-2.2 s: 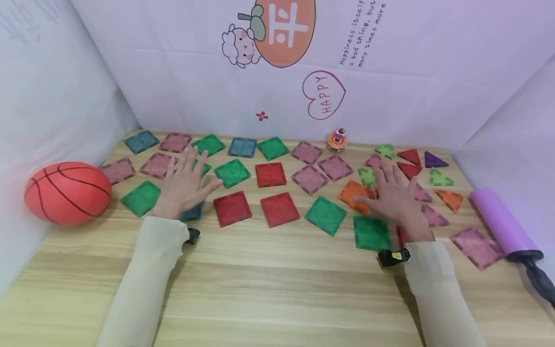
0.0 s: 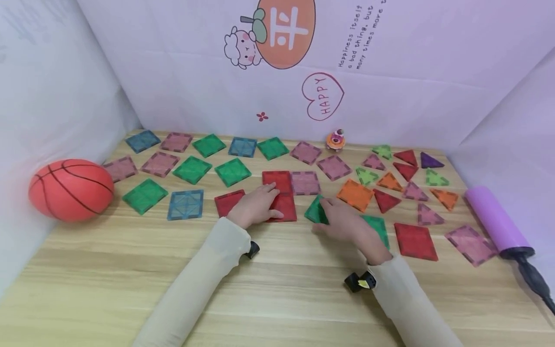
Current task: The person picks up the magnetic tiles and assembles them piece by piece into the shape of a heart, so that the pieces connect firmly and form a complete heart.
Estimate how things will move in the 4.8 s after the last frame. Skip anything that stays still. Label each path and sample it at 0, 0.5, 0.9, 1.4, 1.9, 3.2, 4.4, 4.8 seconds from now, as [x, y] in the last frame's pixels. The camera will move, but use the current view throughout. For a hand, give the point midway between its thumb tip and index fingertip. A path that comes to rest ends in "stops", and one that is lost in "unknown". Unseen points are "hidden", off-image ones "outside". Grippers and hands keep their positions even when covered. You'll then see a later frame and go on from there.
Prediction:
green square magnetic tile: [320, 211] [308, 213] stops
pink square magnetic tile: [334, 167] [334, 167] [334, 167] [330, 166] [326, 166] [308, 167] stops
green square magnetic tile: [232, 173] [232, 173] [232, 173] [232, 173] [232, 173] [232, 173] [240, 172] [252, 167]
right hand: [321, 211] [312, 218] [317, 189] [333, 171] [333, 156] [310, 159] [318, 163] [318, 165]

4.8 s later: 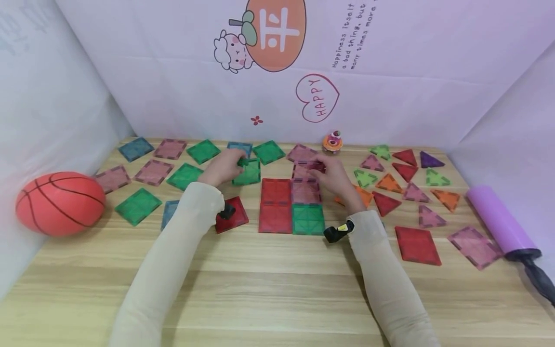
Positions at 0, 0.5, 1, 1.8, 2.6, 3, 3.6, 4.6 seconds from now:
green square magnetic tile: [246, 173] [280, 170] stops
red square magnetic tile: [232, 215] [232, 215] [232, 215] [232, 213] [251, 184] [262, 180] stops
blue square magnetic tile: [170, 211] [170, 211] [170, 211] [170, 211] [170, 211] [170, 211] [170, 211] [184, 213]
left hand: [251, 164] [284, 163] [266, 163] [242, 212] [260, 181] [268, 174] [255, 182] [197, 214]

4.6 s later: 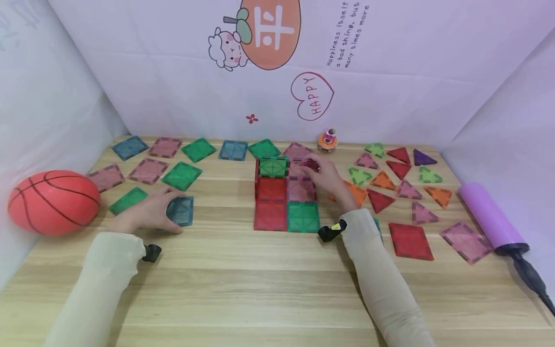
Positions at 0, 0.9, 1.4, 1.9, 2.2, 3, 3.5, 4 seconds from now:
red square magnetic tile: [272, 189] [272, 189] [272, 189] [272, 189] [273, 187] [290, 189] stops
red square magnetic tile: [271, 216] [271, 216] [271, 216] [271, 216] [264, 213] [262, 192] stops
pink square magnetic tile: [302, 191] [302, 191] [302, 191] [302, 191] [301, 193] [296, 216] stops
green square magnetic tile: [304, 217] [304, 217] [304, 217] [304, 217] [297, 220] [265, 219] stops
pink square magnetic tile: [302, 170] [302, 170] [302, 170] [302, 170] [305, 173] [314, 203] stops
green square magnetic tile: [274, 168] [274, 168] [274, 168] [274, 168] [277, 167] [309, 177] stops
red square magnetic tile: [257, 178] [257, 178] [257, 178] [257, 178] [258, 174] [289, 168] [294, 169] [294, 169]
blue square magnetic tile: [179, 211] [238, 206] [255, 206] [255, 203] [248, 196] [260, 171] [264, 168] [264, 168]
left hand: [192, 212] [244, 201] [260, 202] [262, 199] [254, 195] [253, 170] [254, 163] [261, 160]
right hand: [307, 164] [308, 164] [307, 165] [310, 164] [313, 170] [318, 209] [320, 214] [319, 215]

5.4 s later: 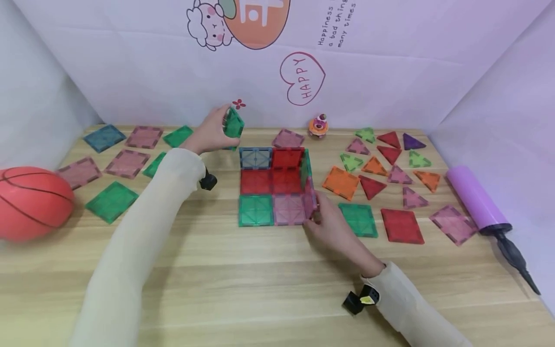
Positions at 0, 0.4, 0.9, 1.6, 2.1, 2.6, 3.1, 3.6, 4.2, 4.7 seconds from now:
green square magnetic tile: [233, 126] [231, 154] [232, 170] stops
blue square magnetic tile: [220, 140] [220, 140] [220, 140] [220, 140] [222, 143] [226, 146] [225, 145] [219, 170] [236, 198] [236, 197]
left hand: [242, 122] [237, 150] [241, 165] [228, 157] [227, 158] [231, 144] [232, 142] [226, 164] [243, 192] [242, 193]

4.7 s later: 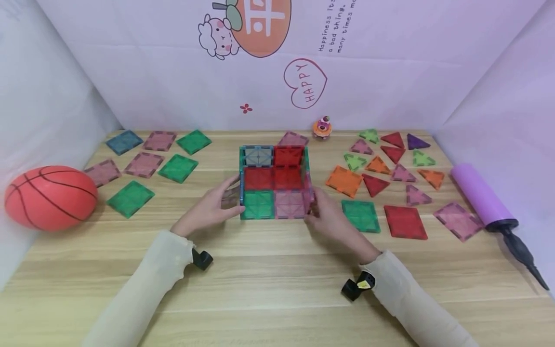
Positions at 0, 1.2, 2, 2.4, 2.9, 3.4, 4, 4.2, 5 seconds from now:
green square magnetic tile: [361, 215] [343, 223] [269, 214] [257, 210] stops
red square magnetic tile: [406, 223] [406, 223] [406, 223] [406, 223] [406, 223] [406, 223] [402, 224] [403, 222] [369, 235]
right hand: [311, 201] [350, 217] [276, 206] [265, 204] [297, 208] [374, 215] [400, 226] [402, 223] [372, 225]

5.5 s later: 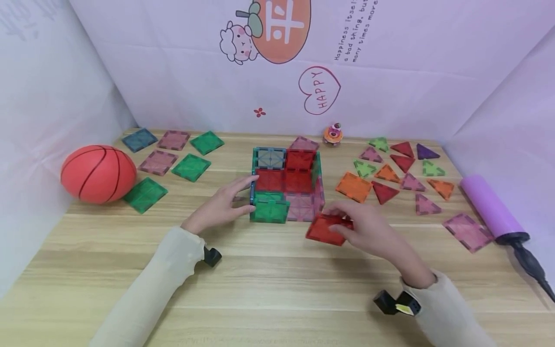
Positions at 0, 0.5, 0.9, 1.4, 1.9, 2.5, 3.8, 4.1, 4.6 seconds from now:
red square magnetic tile: [329, 229] [296, 214] [299, 213] stops
pink square magnetic tile: [304, 145] [304, 145] [304, 145] [304, 145] [304, 145] [303, 145] [316, 132] [303, 157] [301, 161]
left hand: [262, 192] [262, 193] [267, 205] [265, 203] [263, 191] stops
right hand: [332, 222] [299, 210] [302, 210] [305, 208] [319, 176] [312, 141] [320, 135] [308, 158] [308, 160]

